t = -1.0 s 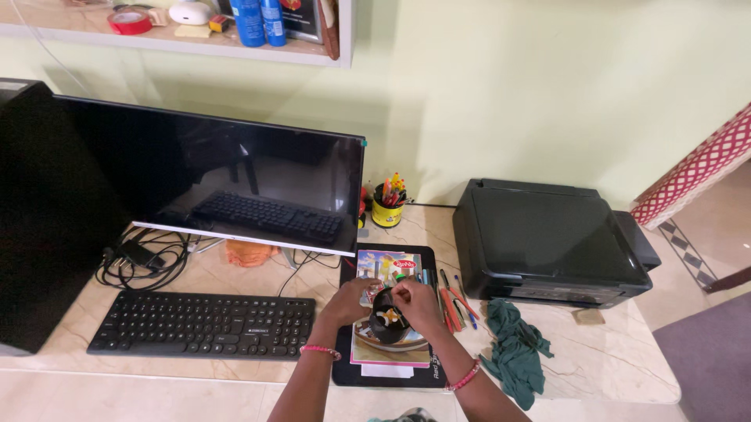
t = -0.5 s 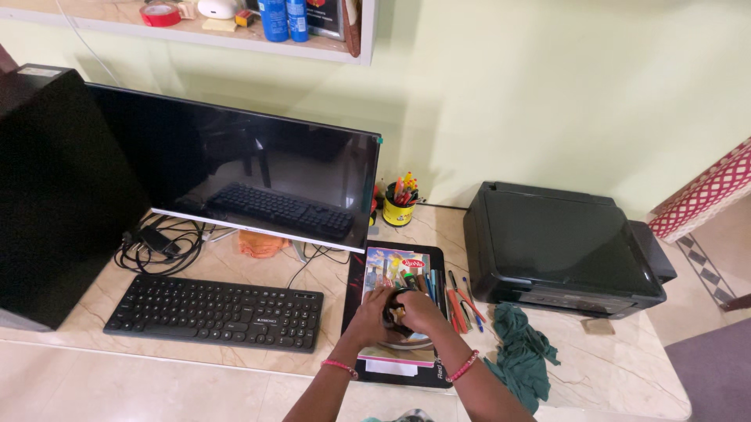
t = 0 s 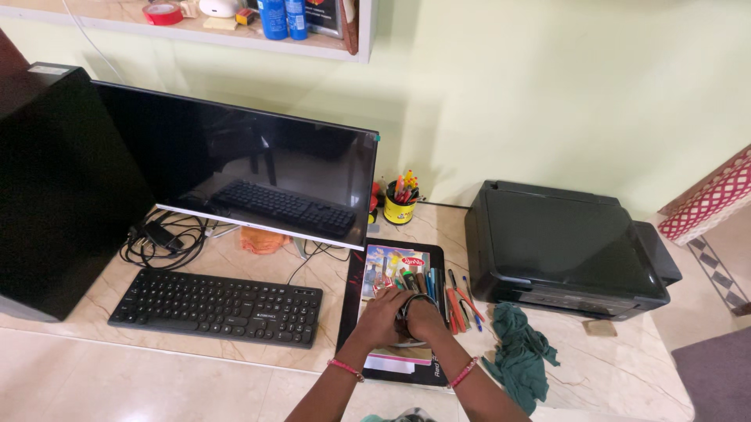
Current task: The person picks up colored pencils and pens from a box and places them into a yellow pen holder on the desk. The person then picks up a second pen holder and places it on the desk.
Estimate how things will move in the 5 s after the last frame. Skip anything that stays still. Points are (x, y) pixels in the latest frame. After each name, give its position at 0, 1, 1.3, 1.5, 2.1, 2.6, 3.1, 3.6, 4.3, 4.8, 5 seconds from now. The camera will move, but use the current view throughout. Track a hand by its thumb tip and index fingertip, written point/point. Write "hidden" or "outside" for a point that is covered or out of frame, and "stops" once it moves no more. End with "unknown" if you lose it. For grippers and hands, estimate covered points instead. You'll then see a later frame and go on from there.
dark translucent pen holder: (407, 316) (414, 317) (408, 306) (399, 298) (389, 305) (389, 316) (386, 319) (375, 308) (375, 307) (390, 328) (388, 340)
small yellowish eraser: hidden hidden hidden hidden hidden hidden hidden (394, 302) (423, 299) hidden hidden
left hand: (405, 338)/(412, 293) (413, 341)/(421, 293) (402, 331)/(402, 284) (390, 326)/(389, 274) (380, 328)/(382, 280) (376, 326)/(393, 286) (382, 346)/(398, 293) (367, 335)/(373, 283) (368, 334)/(371, 280) (383, 353)/(405, 302) (386, 360)/(402, 311)
right hand: (410, 317)/(411, 314) (411, 315)/(412, 309) (420, 301)/(427, 288) (428, 294)/(435, 287) (422, 291)/(426, 287) (386, 319)/(383, 310) (379, 307)/(374, 306) (397, 290)/(392, 294) (423, 291)/(422, 286) (387, 341)/(383, 325) (384, 347)/(379, 336)

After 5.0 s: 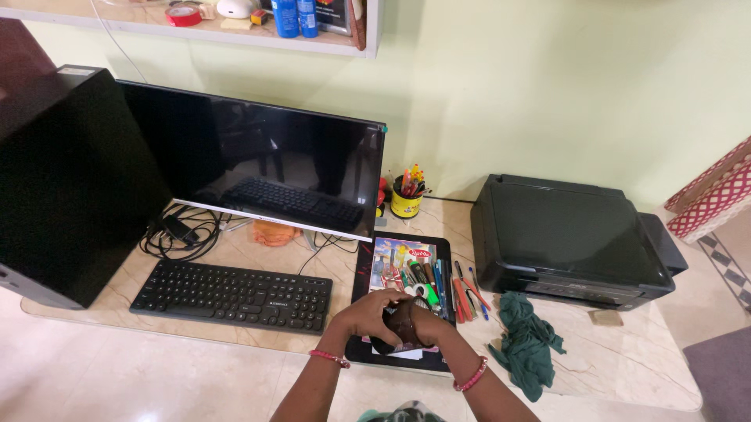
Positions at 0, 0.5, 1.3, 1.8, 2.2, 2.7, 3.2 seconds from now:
dark translucent pen holder: (398, 328) (403, 321) (395, 314) (412, 294) (405, 275) (432, 289) (478, 283)
left hand: (396, 345)/(412, 299) (391, 296)/(394, 285) (384, 279)/(392, 285) (419, 279)/(404, 265) (396, 261)/(387, 255) (437, 310)/(432, 273) (488, 314)/(464, 258)
right hand: (394, 337)/(389, 326) (398, 303)/(384, 305) (413, 316)/(404, 313) (429, 306)/(428, 292) (439, 304)/(443, 291) (460, 285)/(459, 270) (501, 352)/(507, 325)

